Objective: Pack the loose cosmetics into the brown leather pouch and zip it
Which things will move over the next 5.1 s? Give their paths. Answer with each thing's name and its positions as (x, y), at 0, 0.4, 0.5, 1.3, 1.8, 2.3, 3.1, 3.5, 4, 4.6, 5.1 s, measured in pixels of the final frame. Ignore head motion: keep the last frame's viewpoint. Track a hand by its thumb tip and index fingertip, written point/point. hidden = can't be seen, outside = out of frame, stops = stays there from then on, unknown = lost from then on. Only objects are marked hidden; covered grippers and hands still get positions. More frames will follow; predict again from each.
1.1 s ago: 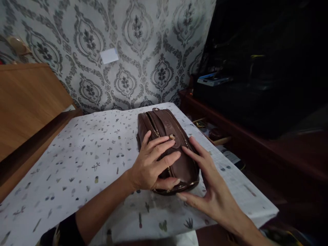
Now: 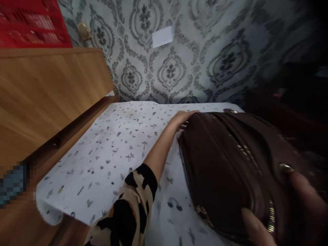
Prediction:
brown leather pouch: (241, 174) (240, 175) (237, 174) (232, 171) (225, 170) (229, 170) (230, 171) (242, 175) (236, 172) (242, 175) (241, 175)
left hand: (200, 109)/(196, 117) (200, 109)/(197, 111) (201, 108)/(197, 110) (216, 103)/(213, 105) (235, 101)/(225, 102) (246, 93)/(238, 98) (216, 98)/(206, 102) (222, 98)/(217, 107) (244, 109)/(238, 105) (259, 106)/(247, 107) (222, 105)/(212, 108)

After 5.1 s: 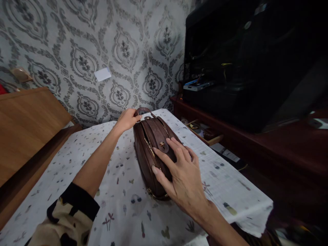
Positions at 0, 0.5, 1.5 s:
left hand: (141, 117)/(136, 120) (145, 122)/(141, 123) (158, 118)/(156, 121)
right hand: (156, 163)/(153, 150) (157, 164)/(154, 150) (160, 164)/(162, 148)

